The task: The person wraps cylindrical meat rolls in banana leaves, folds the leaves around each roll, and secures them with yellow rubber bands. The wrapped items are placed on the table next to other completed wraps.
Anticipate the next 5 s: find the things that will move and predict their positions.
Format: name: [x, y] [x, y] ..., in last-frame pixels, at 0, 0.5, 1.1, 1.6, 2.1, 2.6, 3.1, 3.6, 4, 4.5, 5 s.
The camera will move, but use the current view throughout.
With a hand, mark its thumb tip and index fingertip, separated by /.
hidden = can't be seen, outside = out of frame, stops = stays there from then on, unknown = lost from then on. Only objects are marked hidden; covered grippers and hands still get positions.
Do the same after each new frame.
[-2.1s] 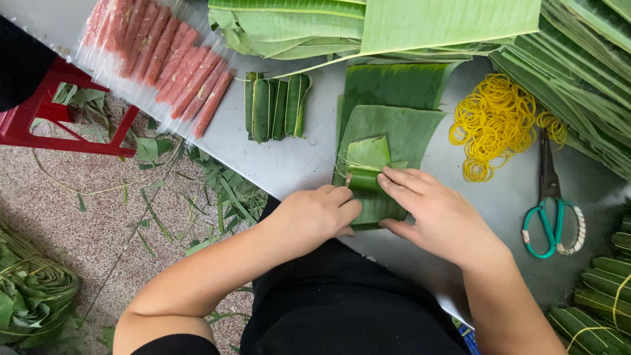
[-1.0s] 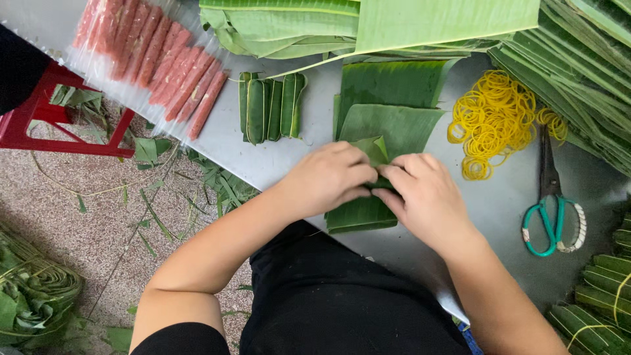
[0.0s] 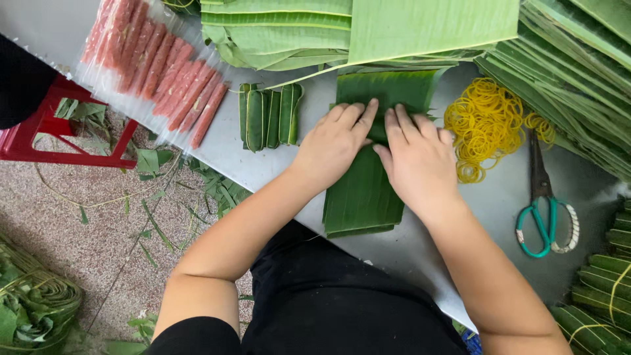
banana leaf wrapped roll: [379, 128] [376, 172] [382, 189] [378, 222] [372, 197] [397, 215] [392, 205] [384, 188] [367, 176] [319, 142] [374, 192]
yellow rubber band: hidden hidden hidden hidden hidden hidden hidden [397, 181] [370, 193] [358, 193] [395, 208]
left hand: [365, 142]/[376, 100] [371, 187]/[379, 154] [363, 243]/[371, 147] [371, 230]/[385, 191] [365, 241]/[368, 172] [377, 251]/[394, 178] [385, 254]/[387, 164] [351, 232]/[389, 153] [366, 219]/[356, 131] [331, 185]/[337, 121] [385, 232]/[361, 149]
right hand: [380, 151]/[389, 118] [389, 177]/[390, 132] [377, 230]/[385, 172] [364, 230]/[364, 209] [391, 192]/[385, 167] [407, 188]/[398, 181] [482, 142]/[491, 133] [403, 192]/[403, 186] [394, 237]/[389, 231] [393, 262]/[385, 251] [387, 224]/[366, 192]

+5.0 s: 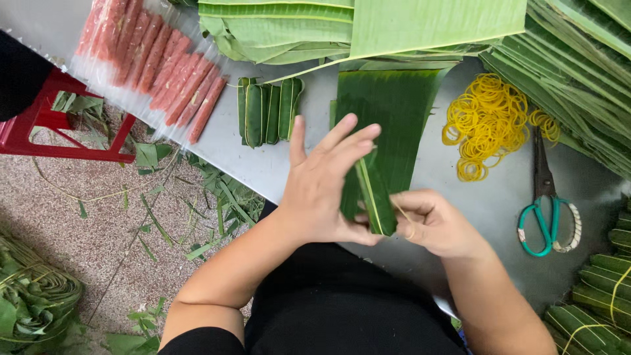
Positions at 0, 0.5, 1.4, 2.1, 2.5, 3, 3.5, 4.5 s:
banana leaf wrapped roll: [375, 193] [366, 234] [274, 115] stops
dark banana leaf wrapper: [388, 133] [388, 133] [405, 176] [368, 169] [377, 124] stops
pale banana leaf piece: [438, 25] [438, 25] [438, 25] [438, 19] [348, 99] [274, 119] [140, 125] [367, 234]
yellow rubber band: [396, 207] [388, 241] hidden hidden hidden hidden hidden hidden
left hand: [386, 232]/[362, 148] [349, 281]/[390, 190] [355, 181]/[363, 149] [345, 161]/[335, 124] [329, 145]/[337, 128] [263, 124]/[285, 102] [146, 116]/[179, 96] [344, 179]/[371, 177]
right hand: [389, 223]/[367, 191] [407, 202]/[382, 203] [463, 228]/[464, 194] [404, 61]/[399, 83] [382, 166]/[369, 167] [398, 194]/[390, 218] [426, 190]/[420, 187] [357, 231]/[338, 201]

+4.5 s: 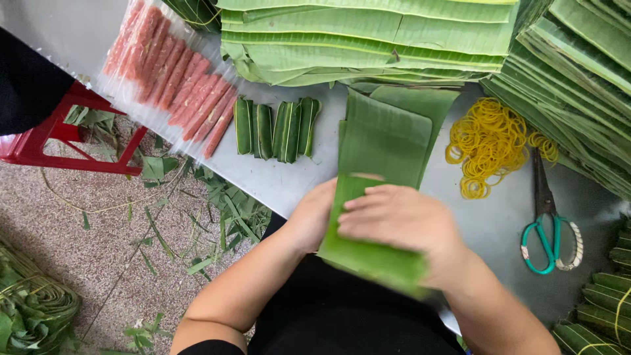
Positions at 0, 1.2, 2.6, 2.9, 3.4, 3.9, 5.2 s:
dark banana leaf wrapper: [383, 146] [383, 146] [383, 146] [383, 146] [383, 146] [383, 146] [387, 159]
pale banana leaf piece: [375, 242] [376, 180] [381, 178] [380, 167] [380, 166] [372, 188] hidden
pink meat roll: [220, 127] [228, 105] [374, 197] hidden hidden hidden hidden
left hand: [349, 190]/[375, 189] [228, 118]/[220, 113] [359, 225]/[363, 196] [369, 190]/[368, 175] [367, 194]/[371, 180] [366, 235]/[371, 218] [370, 177]/[367, 161]
right hand: [363, 239]/[345, 210] [366, 219]/[351, 200] [385, 227]/[387, 204] [386, 202]/[387, 185] [388, 195]/[385, 178] [390, 234]/[383, 199] [385, 177]/[386, 154]

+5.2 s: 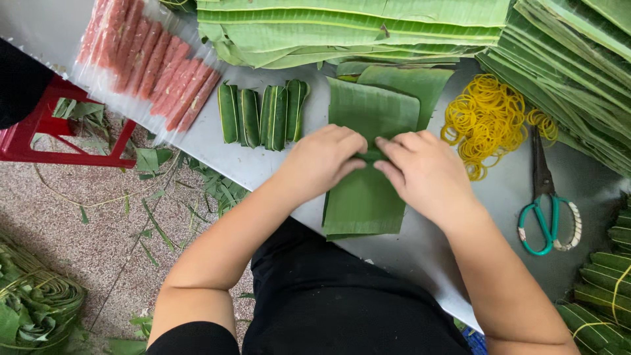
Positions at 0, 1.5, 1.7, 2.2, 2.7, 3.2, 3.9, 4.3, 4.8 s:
dark banana leaf wrapper: [371, 148] [371, 191] [381, 195] [371, 205] [373, 223] [365, 217] [381, 215] [382, 220] [374, 213]
left hand: [363, 166]/[359, 150] [364, 205]/[372, 185] [373, 213]/[381, 165] [363, 247]/[373, 163] [355, 226]/[385, 181] [350, 224]/[389, 223] [364, 245]/[382, 190] [386, 254]/[378, 176] [379, 256]/[367, 166]
right hand: [379, 166]/[379, 143] [379, 238]/[378, 184] [368, 242]/[385, 179] [371, 233]/[369, 174] [369, 223]/[362, 208] [350, 233]/[348, 204] [395, 191]/[384, 185] [416, 172]/[399, 170] [485, 135]/[489, 134]

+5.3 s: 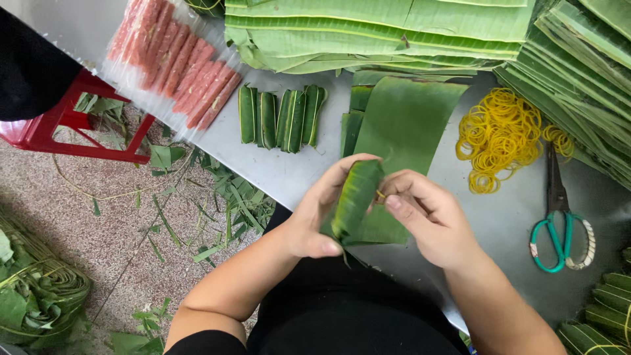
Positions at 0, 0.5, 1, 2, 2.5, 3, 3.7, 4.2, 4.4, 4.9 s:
dark banana leaf wrapper: [356, 200] [377, 217] [356, 191] [372, 209] [280, 160] [262, 122] stops
yellow rubber band: [381, 194] [390, 181] [347, 193] [392, 221] hidden hidden hidden hidden hidden hidden
large banana leaf: [380, 10] [380, 10] [380, 10] [380, 10] [380, 10] [369, 7] [352, 65] [417, 37] [392, 34] [392, 34]
banana leaf strips: hidden hidden hidden hidden hidden hidden hidden [232, 110] [307, 132] [301, 126]
left hand: [344, 249]/[370, 158] [359, 251]/[368, 167] [349, 226]/[365, 156] [378, 252]/[374, 157] [293, 202]/[269, 123] [262, 149]/[256, 113] [279, 112]/[287, 87] [249, 163]/[250, 145] [313, 173]/[328, 165] [305, 167]/[318, 156]
right hand: [393, 200]/[390, 199] [411, 192]/[401, 195] [364, 239]/[368, 232] [389, 215]/[372, 181] [376, 108]/[382, 94] [371, 37]/outside [433, 121]/[390, 131] [386, 108]/[355, 126] [347, 175]/[329, 155] [358, 184]/[343, 159]

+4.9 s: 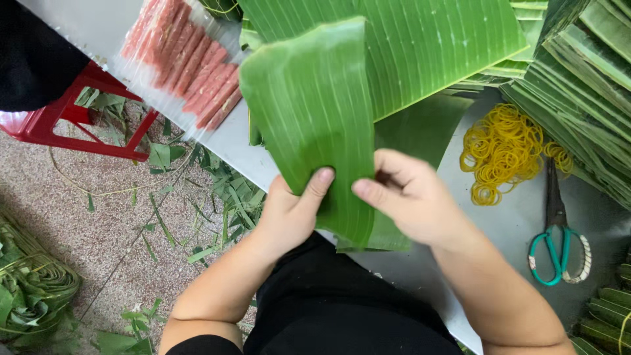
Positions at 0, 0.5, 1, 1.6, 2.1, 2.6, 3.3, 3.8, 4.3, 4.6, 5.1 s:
large banana leaf: [414, 44] [414, 44] [376, 57] [418, 86] [398, 100] [550, 54] [428, 26] stops
banana leaf strips: [317, 128] [273, 124] [281, 163] [236, 93] [246, 93] [119, 172] [395, 230] [385, 247] [423, 162] [394, 174] [393, 176]
pink meat roll: [226, 106] [226, 106] [226, 106] [226, 106] [226, 106] [226, 106] [226, 106] [226, 106] [236, 90] [241, 82] [376, 190]
left hand: [319, 169]/[331, 158] [280, 138]/[311, 124] [287, 171]/[307, 139] [293, 133]/[319, 109] [305, 141]/[322, 126] [84, 131]/[84, 127] [361, 179]/[392, 187] [394, 244]/[387, 235] [267, 108]/[257, 92] [236, 86]/[226, 76] [352, 178]/[369, 176]
right hand: [370, 189]/[357, 163] [409, 188]/[417, 189] [405, 104]/[394, 61] [471, 124]/[457, 113] [497, 135]/[486, 108] [578, 64]/[541, 66] [386, 262]/[372, 232] [390, 227]/[415, 220] [405, 206]/[398, 192] [362, 223]/[359, 199] [402, 204]/[389, 204]

